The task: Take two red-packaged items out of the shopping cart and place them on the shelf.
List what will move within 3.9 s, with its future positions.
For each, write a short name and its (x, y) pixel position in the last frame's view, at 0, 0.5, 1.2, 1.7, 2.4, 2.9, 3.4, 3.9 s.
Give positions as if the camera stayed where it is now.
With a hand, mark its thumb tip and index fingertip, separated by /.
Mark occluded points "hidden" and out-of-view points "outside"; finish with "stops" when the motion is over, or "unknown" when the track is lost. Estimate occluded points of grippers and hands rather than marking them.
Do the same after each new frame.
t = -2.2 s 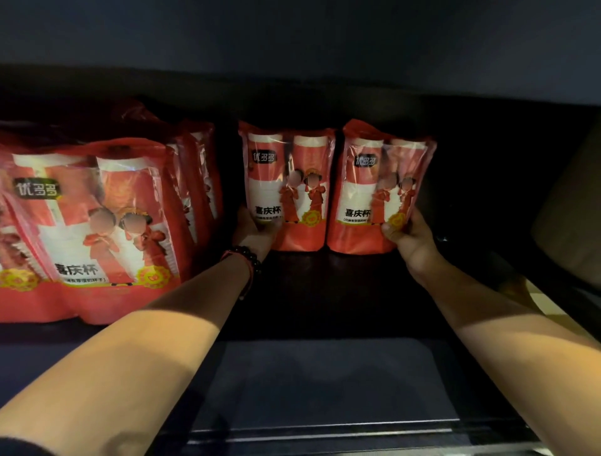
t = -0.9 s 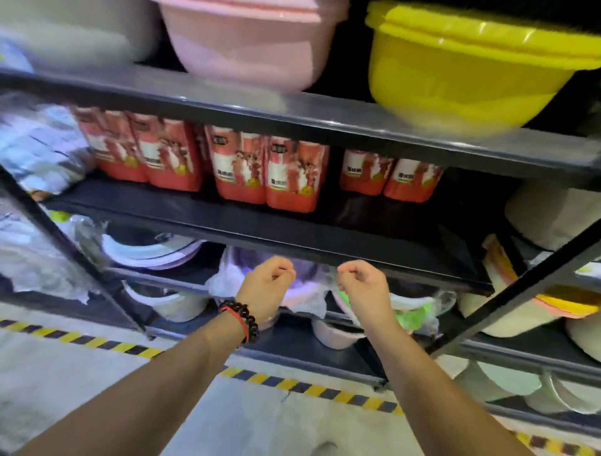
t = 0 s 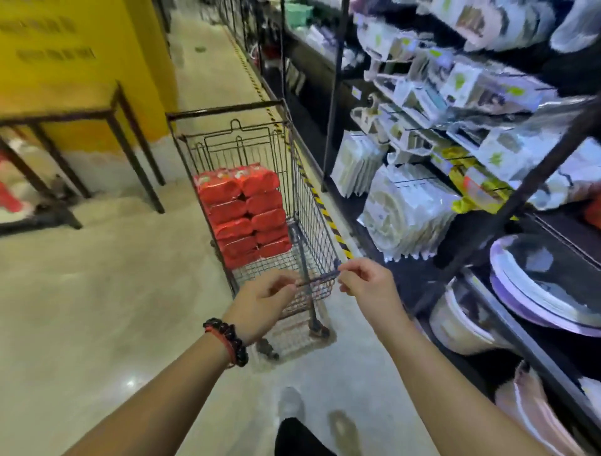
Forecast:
red pack of paper cups: (257, 180) (257, 180) (257, 180) (255, 179) (255, 165) (189, 180) (166, 200) (178, 200)
red pack of paper cups: (218, 186) (218, 186) (218, 186) (218, 186) (218, 186) (218, 186) (218, 184) (236, 177)
left hand: (295, 284)/(301, 284) (217, 199)/(221, 195) (221, 170)/(224, 167) (226, 181)/(228, 177) (243, 145)/(240, 168) (191, 167)/(183, 175) (164, 186)/(156, 197) (183, 191)/(171, 194)
right hand: (339, 274)/(333, 269) (267, 185)/(260, 179) (260, 160)/(256, 158) (255, 168)/(267, 181) (264, 157)/(266, 174) (209, 175)/(209, 174) (213, 178)/(223, 185) (233, 176)/(243, 168)

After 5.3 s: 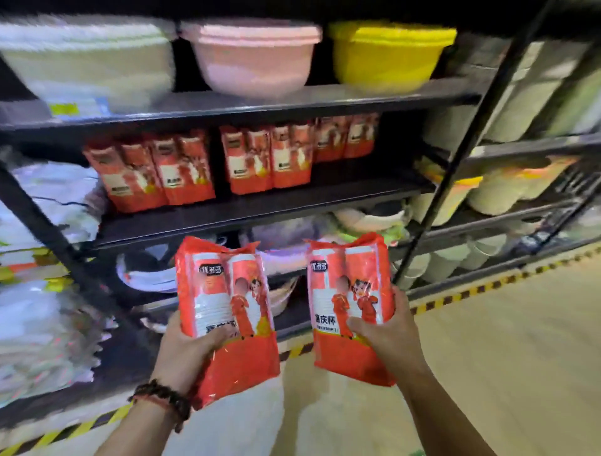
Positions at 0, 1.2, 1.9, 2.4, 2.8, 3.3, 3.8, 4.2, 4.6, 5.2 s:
red pack of paper cups: (227, 318) (367, 150) (351, 151) (337, 145) (333, 147) (335, 149) (342, 146) (342, 146) (342, 146) hidden
red pack of paper cups: (352, 308) (422, 152) (393, 151) (372, 143) (366, 144) (365, 148) (375, 140) (375, 140) (375, 140) hidden
left hand: (234, 337)/(223, 311) (363, 166)/(348, 156) (344, 169)/(334, 154) (334, 153)/(321, 142) (327, 153)/(313, 141) (331, 161)/(321, 156) (354, 181)/(354, 180) (366, 195)/(370, 188) (303, 257)/(311, 251) outside
right hand: (347, 323)/(375, 286) (419, 164)/(434, 149) (396, 158)/(399, 149) (376, 148)/(376, 135) (371, 149)/(371, 134) (368, 158)/(370, 147) (392, 168)/(391, 168) (385, 181)/(384, 180) (315, 244)/(316, 245) outside

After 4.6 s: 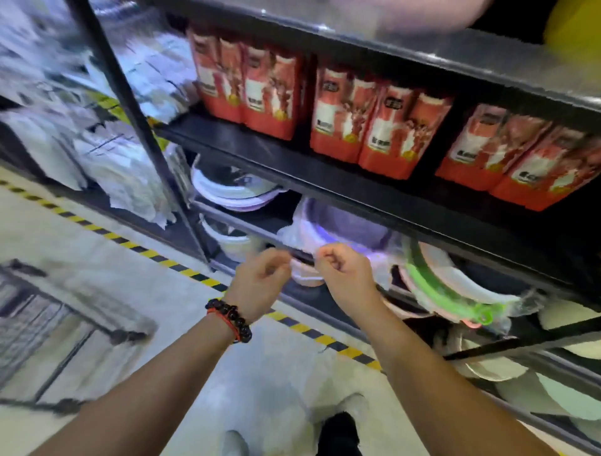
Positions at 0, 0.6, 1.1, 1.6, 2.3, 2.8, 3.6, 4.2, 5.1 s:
left hand: (286, 265)/(295, 266) outside outside outside outside outside outside outside outside
right hand: (318, 261)/(313, 263) outside outside outside outside outside outside outside outside

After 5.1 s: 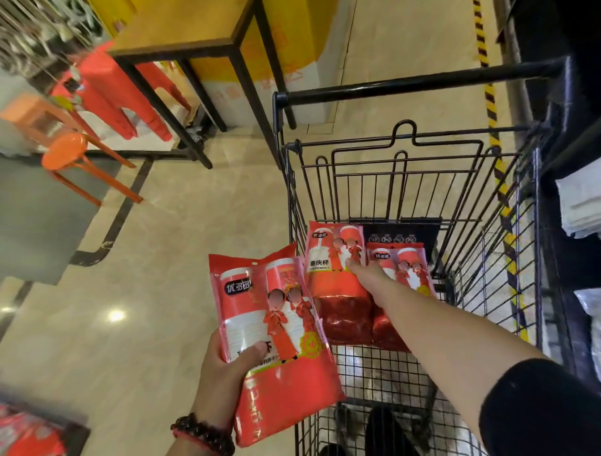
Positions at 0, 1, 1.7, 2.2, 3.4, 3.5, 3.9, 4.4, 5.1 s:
red pack of paper cups: (274, 340) (313, 359) outside hidden hidden hidden hidden hidden hidden
red pack of paper cups: (336, 261) (481, 355) outside hidden hidden hidden hidden hidden hidden
left hand: (268, 351)/(251, 322) (313, 384)/(292, 326) outside unknown
right hand: (344, 256)/(364, 263) (467, 379)/(524, 353) unknown

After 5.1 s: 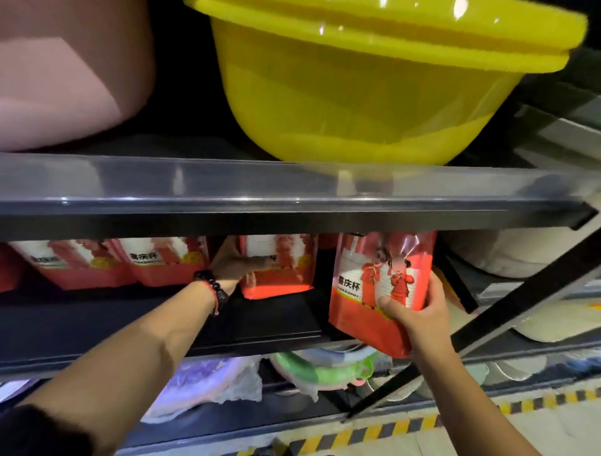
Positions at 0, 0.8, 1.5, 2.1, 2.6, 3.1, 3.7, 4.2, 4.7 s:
red pack of paper cups: (277, 263) (280, 240) (281, 238) (279, 246) (275, 246) (275, 246) (275, 246) hidden hidden
red pack of paper cups: (380, 287) (358, 234) (353, 229) (345, 241) (333, 242) (333, 242) (333, 242) hidden hidden
left hand: (278, 266)/(271, 239) (271, 254)/(255, 219) (275, 250)/(250, 218) (268, 251)/(252, 233) (274, 302)/(274, 299) (262, 385)/(274, 385) outside unknown
right hand: (381, 300)/(411, 266) (368, 264)/(366, 233) (359, 254)/(368, 229) (355, 256)/(371, 237) (375, 289)/(372, 285) (319, 337)/(315, 339) outside unknown

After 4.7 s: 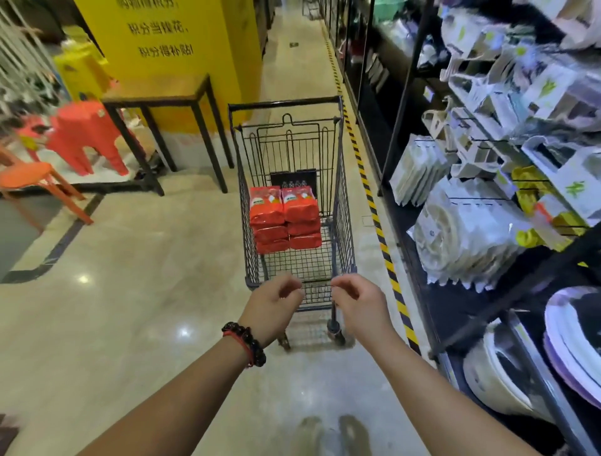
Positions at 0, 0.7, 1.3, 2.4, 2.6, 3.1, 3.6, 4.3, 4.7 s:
red pack of paper cups: (300, 204) (300, 204) (300, 204) (297, 192) (277, 180) (246, 181) (240, 183) (262, 179) (285, 192)
red pack of paper cups: (266, 207) (266, 207) (266, 207) (266, 207) (266, 207) (266, 207) (268, 206) (319, 186) (355, 209)
left hand: (300, 290)/(305, 291) (265, 210)/(267, 208) (264, 193)/(266, 192) (270, 186)/(267, 190) (275, 171)/(263, 180) (245, 175)/(232, 182) (241, 179)/(226, 184) (264, 177)/(251, 177) (284, 192)/(279, 186)
right hand: (333, 289)/(329, 284) (308, 204)/(301, 200) (304, 187)/(300, 186) (299, 195)/(307, 201) (280, 185)/(290, 192) (278, 192)/(278, 196) (264, 199)/(275, 209) (313, 178)/(332, 189) (347, 217)/(354, 210)

